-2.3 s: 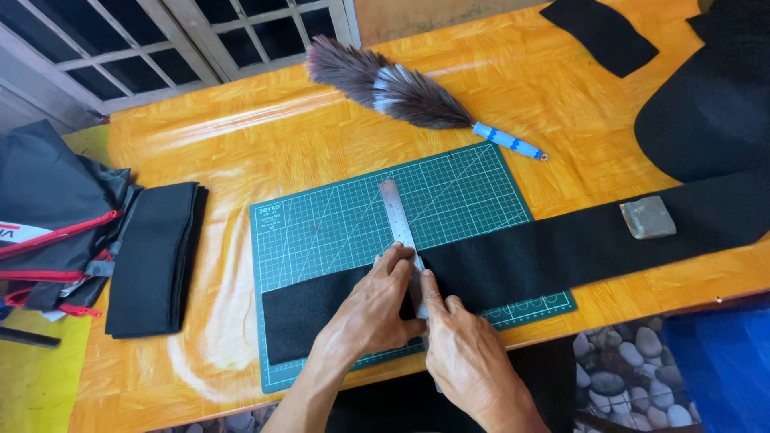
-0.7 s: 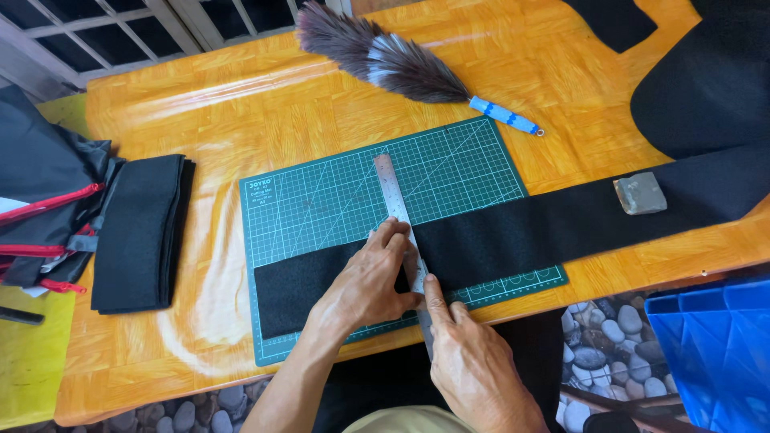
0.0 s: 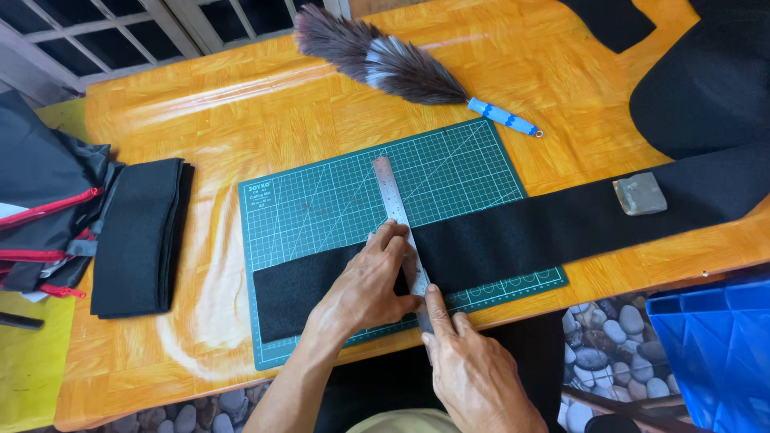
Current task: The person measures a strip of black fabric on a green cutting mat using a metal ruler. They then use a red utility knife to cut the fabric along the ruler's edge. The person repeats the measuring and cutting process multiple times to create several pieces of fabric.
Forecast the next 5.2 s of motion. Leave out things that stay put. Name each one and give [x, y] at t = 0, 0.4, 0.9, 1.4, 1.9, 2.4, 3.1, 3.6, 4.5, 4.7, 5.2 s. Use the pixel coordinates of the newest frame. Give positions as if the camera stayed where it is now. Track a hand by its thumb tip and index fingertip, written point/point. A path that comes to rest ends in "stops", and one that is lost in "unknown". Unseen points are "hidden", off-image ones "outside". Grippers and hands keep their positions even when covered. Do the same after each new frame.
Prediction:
red utility knife: [428, 285] [431, 291] [431, 292] [434, 298] [437, 308] [438, 311] [440, 314] [444, 319] [529, 324] [551, 323] [562, 327]
right hand: [423, 341]/[432, 287] [431, 343]/[433, 289] [433, 347]/[434, 292] [435, 354]/[435, 299] [437, 367]/[438, 310] [438, 372]/[439, 314] [440, 374]/[441, 317] [450, 383]/[448, 319] [502, 349]/[548, 292] [517, 342]/[573, 299] [530, 344]/[586, 303]

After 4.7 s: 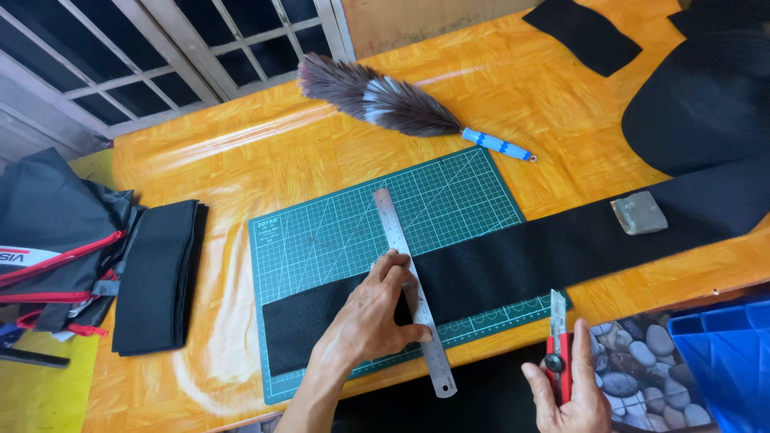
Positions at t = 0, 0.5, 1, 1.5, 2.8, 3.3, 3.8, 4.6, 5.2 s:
red utility knife: [558, 348] [571, 351] [470, 302] [422, 228] [408, 214] [433, 254] [421, 282] [413, 270] [416, 276]
left hand: [430, 340]/[411, 286] [429, 339]/[410, 286] [427, 338]/[409, 285] [427, 340]/[409, 283] [426, 339]/[407, 288] [424, 337]/[408, 282] [421, 335]/[407, 277] [417, 328]/[410, 270] [419, 331]/[410, 269]
right hand: [525, 368]/[579, 322] [539, 370]/[593, 326] [466, 330]/[471, 272] [416, 250]/[422, 206] [411, 227]/[407, 194] [434, 282]/[435, 228] [429, 317]/[425, 263] [424, 317]/[418, 266] [426, 328]/[421, 274]

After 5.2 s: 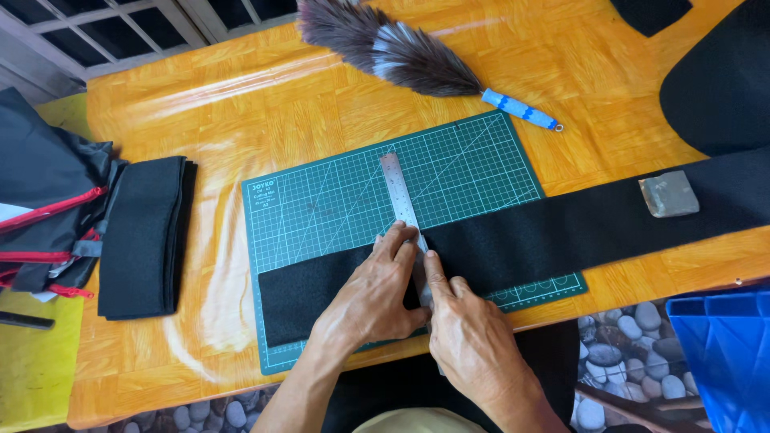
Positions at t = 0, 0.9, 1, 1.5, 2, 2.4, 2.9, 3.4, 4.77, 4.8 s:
red utility knife: [426, 253] [434, 279] [437, 283] [444, 301] [450, 318] [453, 327] [506, 328] [483, 319] [434, 258] [432, 258]
left hand: [427, 310]/[420, 245] [426, 311]/[417, 254] [428, 312]/[417, 257] [429, 314]/[418, 258] [432, 317]/[419, 255] [432, 317]/[419, 253] [434, 320]/[420, 261] [433, 319]/[419, 259] [428, 317]/[415, 254] [428, 317]/[415, 251]
right hand: [435, 309]/[431, 251] [443, 334]/[440, 281] [445, 340]/[442, 283] [454, 363]/[447, 303] [456, 382]/[453, 322] [460, 391]/[456, 330] [471, 365]/[503, 315] [445, 366]/[478, 315] [437, 290]/[437, 235] [437, 291]/[436, 235]

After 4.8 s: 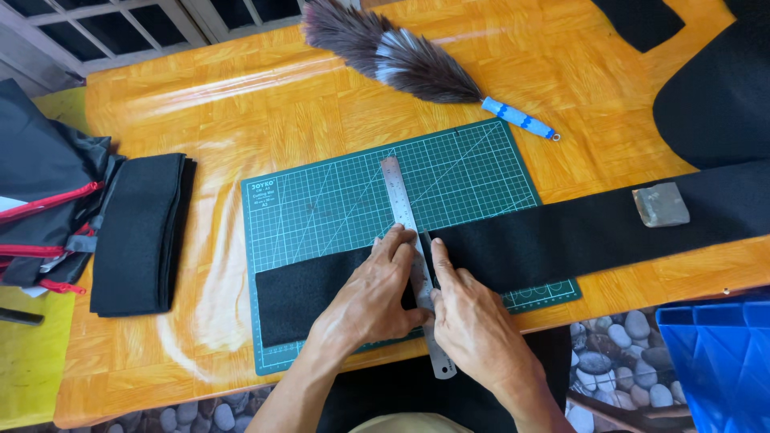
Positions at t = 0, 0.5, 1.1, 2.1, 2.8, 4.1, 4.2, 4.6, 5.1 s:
red utility knife: [431, 262] [428, 256] [419, 248] [419, 248] [420, 251] [423, 259] stops
right hand: [434, 295]/[435, 240] [433, 293]/[429, 239] [424, 291]/[424, 241] [424, 294]/[424, 243] [427, 299]/[426, 247] [430, 313]/[429, 257] stops

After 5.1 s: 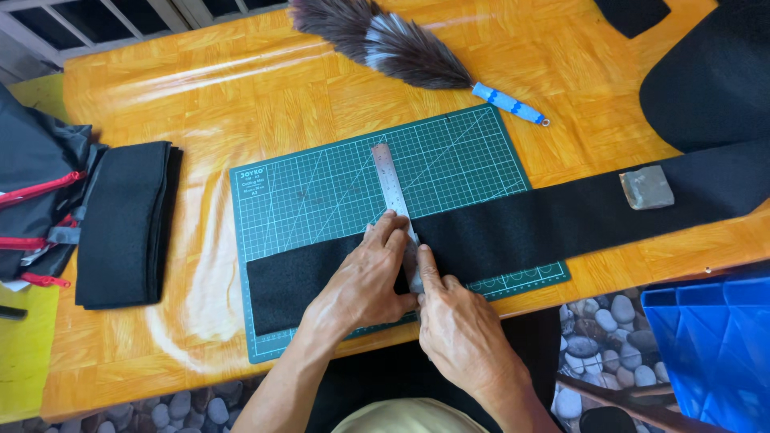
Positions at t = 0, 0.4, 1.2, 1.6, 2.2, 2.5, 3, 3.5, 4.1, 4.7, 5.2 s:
red utility knife: [417, 245] [418, 247] [421, 250] [421, 251] [422, 252] [422, 253] [421, 252] [421, 252] [422, 254] [423, 256] [425, 262]
right hand: [421, 299]/[423, 246] [421, 302]/[424, 249] [422, 303]/[425, 250] [424, 305]/[425, 253] [425, 306]/[426, 253] [424, 305]/[426, 253] [425, 306]/[427, 252] [426, 305]/[427, 252] [425, 307]/[426, 254] [424, 310]/[428, 259] [426, 316]/[429, 264]

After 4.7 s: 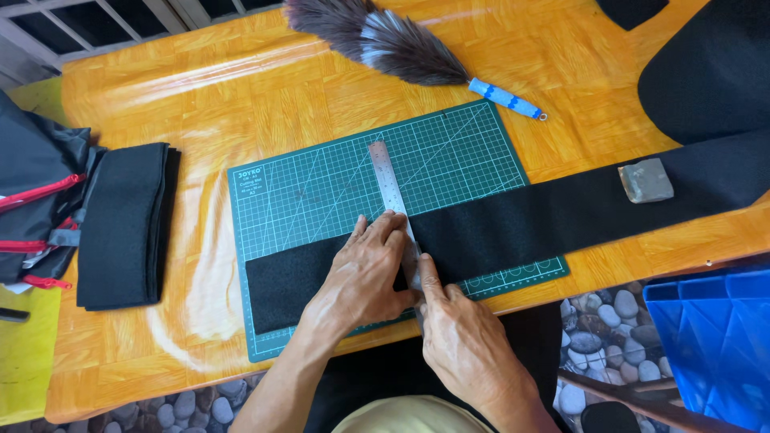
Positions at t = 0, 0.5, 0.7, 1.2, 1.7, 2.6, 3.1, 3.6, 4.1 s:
red utility knife: [420, 254] [422, 260] [423, 261] [422, 264] [424, 265] [425, 271] [427, 276] [428, 280] [432, 286]
right hand: [421, 307]/[425, 256] [423, 314]/[426, 261] [423, 315]/[426, 262] [426, 317]/[427, 264] [428, 319]/[429, 266] [428, 326]/[428, 270] [430, 335]/[430, 276] [432, 340]/[432, 280] [435, 347]/[435, 286]

